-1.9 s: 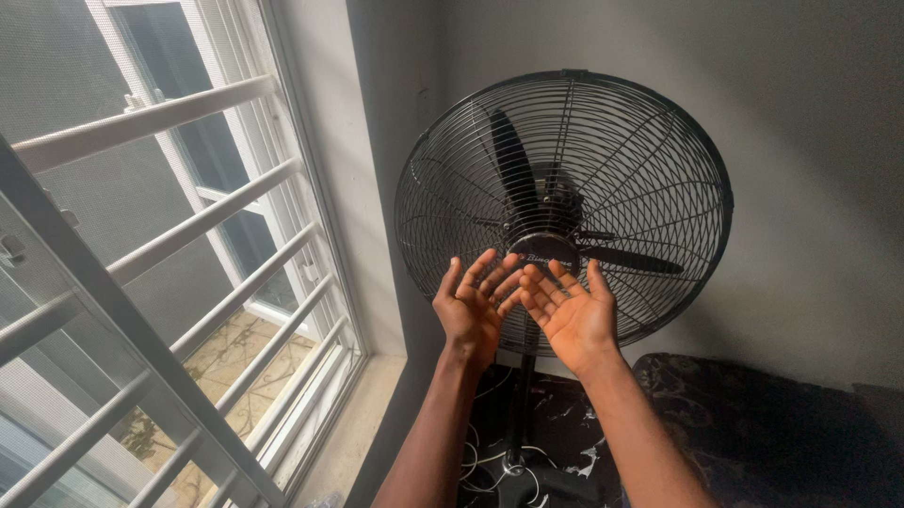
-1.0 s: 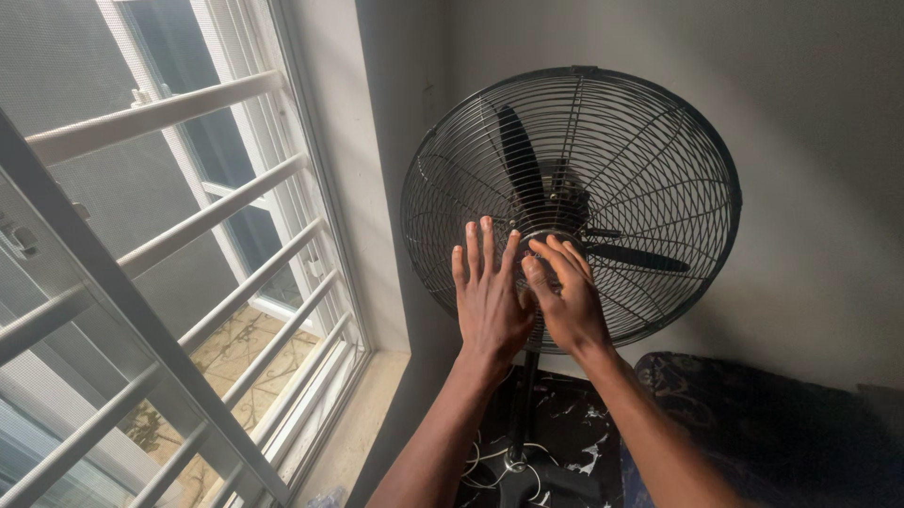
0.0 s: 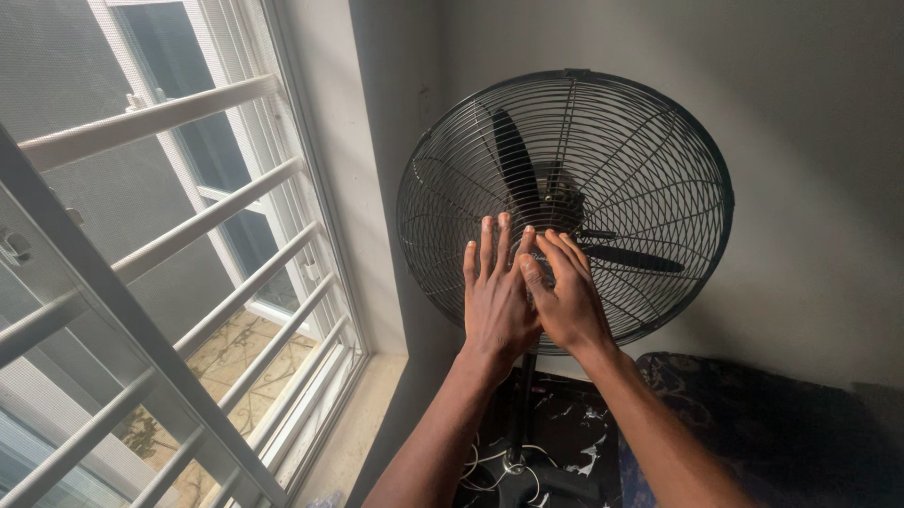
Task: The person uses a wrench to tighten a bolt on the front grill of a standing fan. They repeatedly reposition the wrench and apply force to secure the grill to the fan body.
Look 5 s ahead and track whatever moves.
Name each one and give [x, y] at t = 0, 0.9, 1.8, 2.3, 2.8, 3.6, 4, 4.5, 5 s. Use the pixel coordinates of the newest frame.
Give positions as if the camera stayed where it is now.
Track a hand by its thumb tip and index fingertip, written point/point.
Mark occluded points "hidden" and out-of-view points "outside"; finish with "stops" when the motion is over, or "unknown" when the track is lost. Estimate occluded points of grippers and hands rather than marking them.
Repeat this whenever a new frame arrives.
silver open-end wrench: hidden hidden hidden hidden hidden outside outside outside [267, 461]
left hand: [552, 294]/[524, 228] [430, 243]/[472, 225] [317, 195]/[304, 134] [338, 165]/[303, 71] [371, 165]/[365, 80] [293, 426]/[307, 414] outside outside [289, 490]/[283, 483]
right hand: [524, 262]/[540, 238] [619, 219]/[550, 216] [683, 161]/[719, 146] unknown

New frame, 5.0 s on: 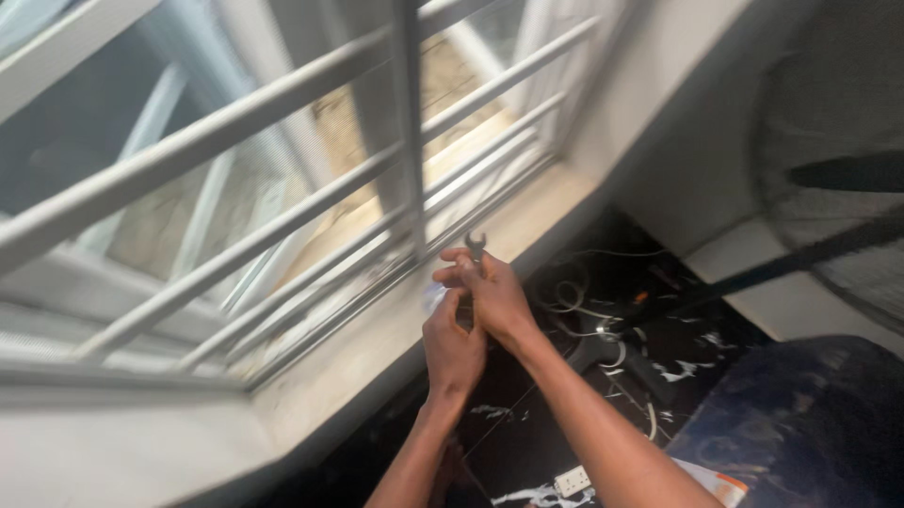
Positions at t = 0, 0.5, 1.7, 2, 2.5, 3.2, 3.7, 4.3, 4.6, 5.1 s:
silver open-end wrench: [475, 265] [698, 178] outside outside outside outside outside outside outside outside
black standing fan: [840, 176] [840, 176] outside outside outside outside outside outside stops
left hand: [478, 303]/[471, 289] [607, 207]/[615, 222] outside outside outside outside outside outside outside outside
right hand: [459, 258]/[443, 258] [693, 160]/[641, 177] outside outside outside outside outside outside outside outside

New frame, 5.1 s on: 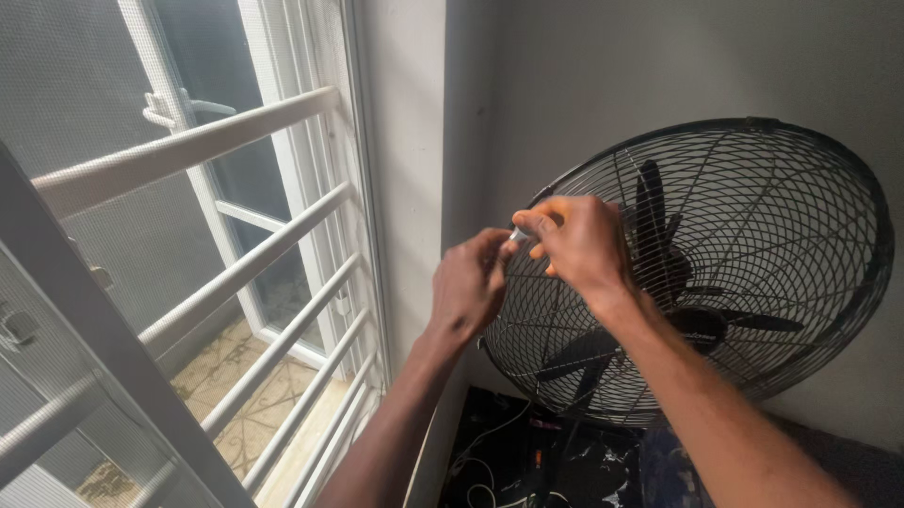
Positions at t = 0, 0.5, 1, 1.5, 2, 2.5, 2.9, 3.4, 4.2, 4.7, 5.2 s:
silver open-end wrench: [514, 240] [493, 215] [493, 203] [494, 201] [495, 198] [496, 199] [490, 192] [499, 193] [484, 198] [494, 200] [498, 194]
black standing fan: [678, 275] [671, 275] [674, 276] [670, 273] [678, 268] [678, 269] [680, 266] [676, 266] [680, 258] [672, 262] [673, 258]
left hand: [512, 246]/[509, 240] [487, 224]/[501, 205] [478, 203]/[500, 199] [481, 208]/[503, 202] [483, 209]/[503, 195] [479, 202]/[506, 196] [472, 201]/[498, 198] [479, 196]/[504, 197] [496, 195]/[487, 185] [503, 200]/[508, 194] [501, 196]/[510, 199]
right hand: [523, 215]/[521, 215] [556, 165]/[578, 186] [550, 170]/[577, 187] [552, 168]/[579, 186] [568, 162]/[588, 202] [567, 162]/[585, 193] [570, 163]/[583, 195] [567, 162]/[584, 193] [573, 156]/[597, 191] stops

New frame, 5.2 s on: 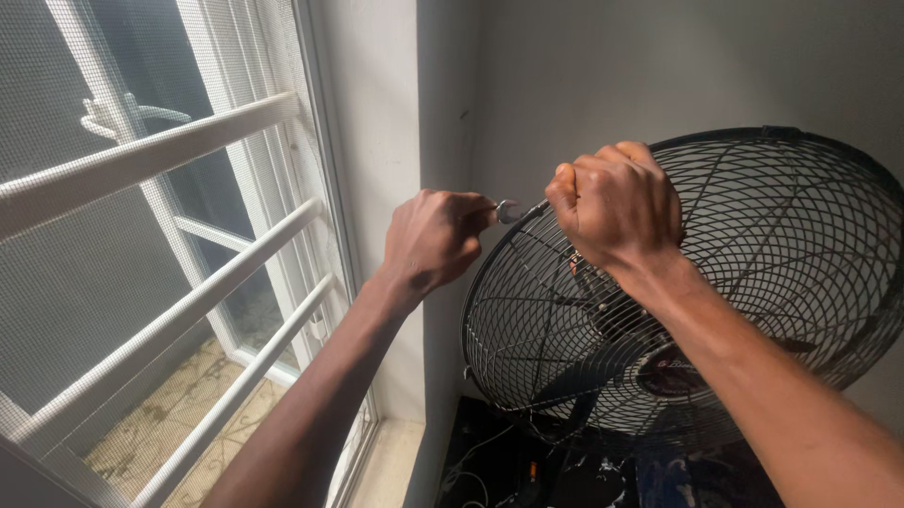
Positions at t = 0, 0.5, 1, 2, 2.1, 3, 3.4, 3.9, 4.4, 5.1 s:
silver open-end wrench: [482, 213] [489, 211] [489, 211] [488, 215] [489, 221] [484, 220] [482, 212] [460, 236] [476, 224] [478, 203]
left hand: [485, 216]/[494, 218] [485, 216]/[500, 213] [484, 213]/[498, 217] [483, 218]/[499, 215] [491, 222]/[501, 217] [490, 217]/[491, 219] [488, 215]/[492, 216] [456, 193]/[465, 196] [490, 228]/[502, 219] [487, 216]/[511, 211]

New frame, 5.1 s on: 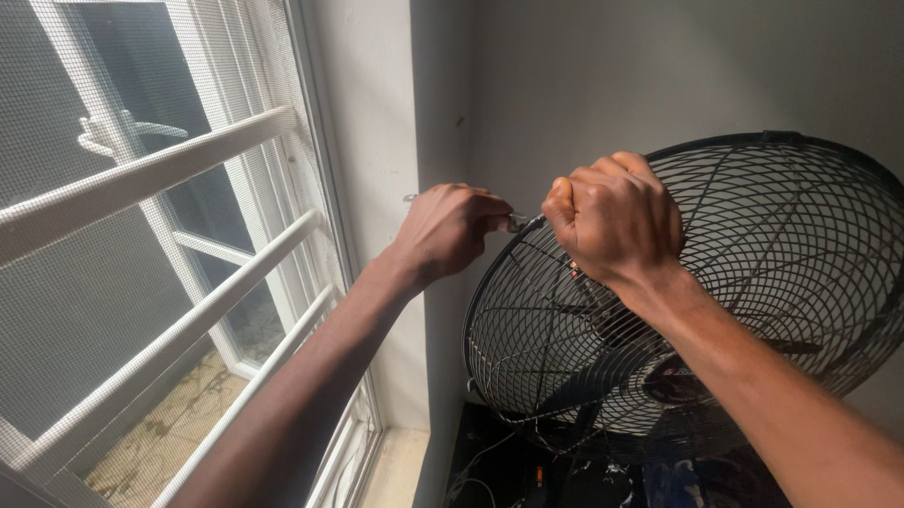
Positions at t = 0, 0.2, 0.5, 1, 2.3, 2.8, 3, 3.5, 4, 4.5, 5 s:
silver open-end wrench: [475, 210] [484, 225] [484, 238] [469, 231] [482, 224] [488, 237] [483, 242] [539, 268] [562, 239] [574, 227] [575, 228]
black standing fan: [681, 296] [683, 296] [681, 299] [687, 298] [688, 298] [685, 298] [699, 298] [699, 298] [681, 314] [683, 321] [676, 326]
left hand: [484, 223]/[508, 217] [505, 221]/[509, 218] [506, 230]/[510, 227] [488, 234]/[497, 231] [512, 226]/[515, 229] [513, 232]/[513, 226] [497, 228]/[497, 223] [520, 249]/[515, 230] [585, 322]/[525, 218] [585, 307]/[539, 220] [584, 307]/[536, 222]
right hand: [561, 184]/[576, 216] [559, 184]/[569, 210] [559, 185]/[570, 214] [563, 186]/[579, 222] [568, 189]/[583, 227] [561, 187]/[572, 219] [590, 168]/[577, 168] [526, 290]/[513, 305] [575, 253]/[574, 263] [587, 238]/[582, 251] [578, 230]/[613, 234]

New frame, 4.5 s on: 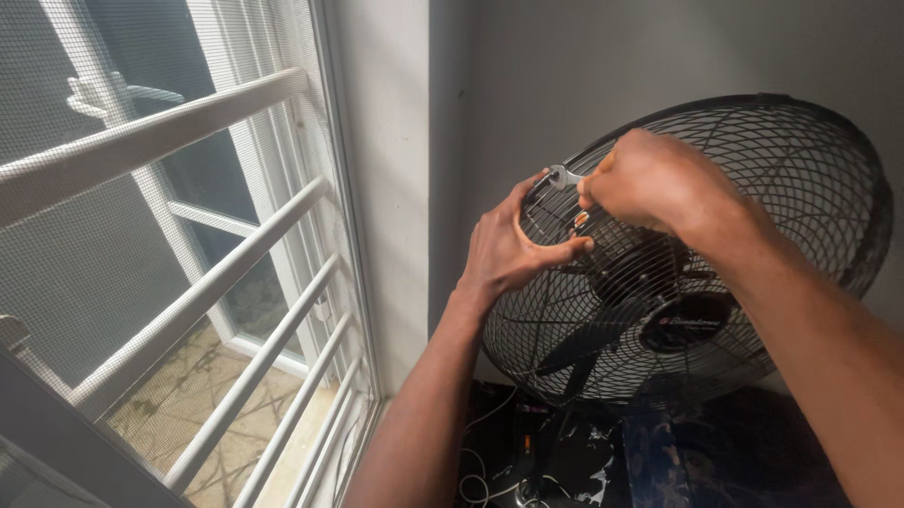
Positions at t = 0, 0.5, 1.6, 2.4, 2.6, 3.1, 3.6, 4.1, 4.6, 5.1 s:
silver open-end wrench: [581, 181] [580, 182] [573, 173] [559, 207] [555, 209] [580, 128] [546, 207] [547, 211] [549, 206] outside
black standing fan: [681, 258] [674, 264] [671, 268] [674, 266] [675, 266] [670, 264] [672, 263] [678, 263] [682, 263] [664, 252]
right hand: [593, 190]/[587, 203] [583, 184]/[615, 187] [584, 186]/[580, 201] [567, 220]/[558, 233] [557, 217]/[548, 226] [587, 132]/[577, 164] [553, 208]/[526, 219] [559, 204]/[535, 215] [561, 202]/[536, 222] outside/[599, 29]

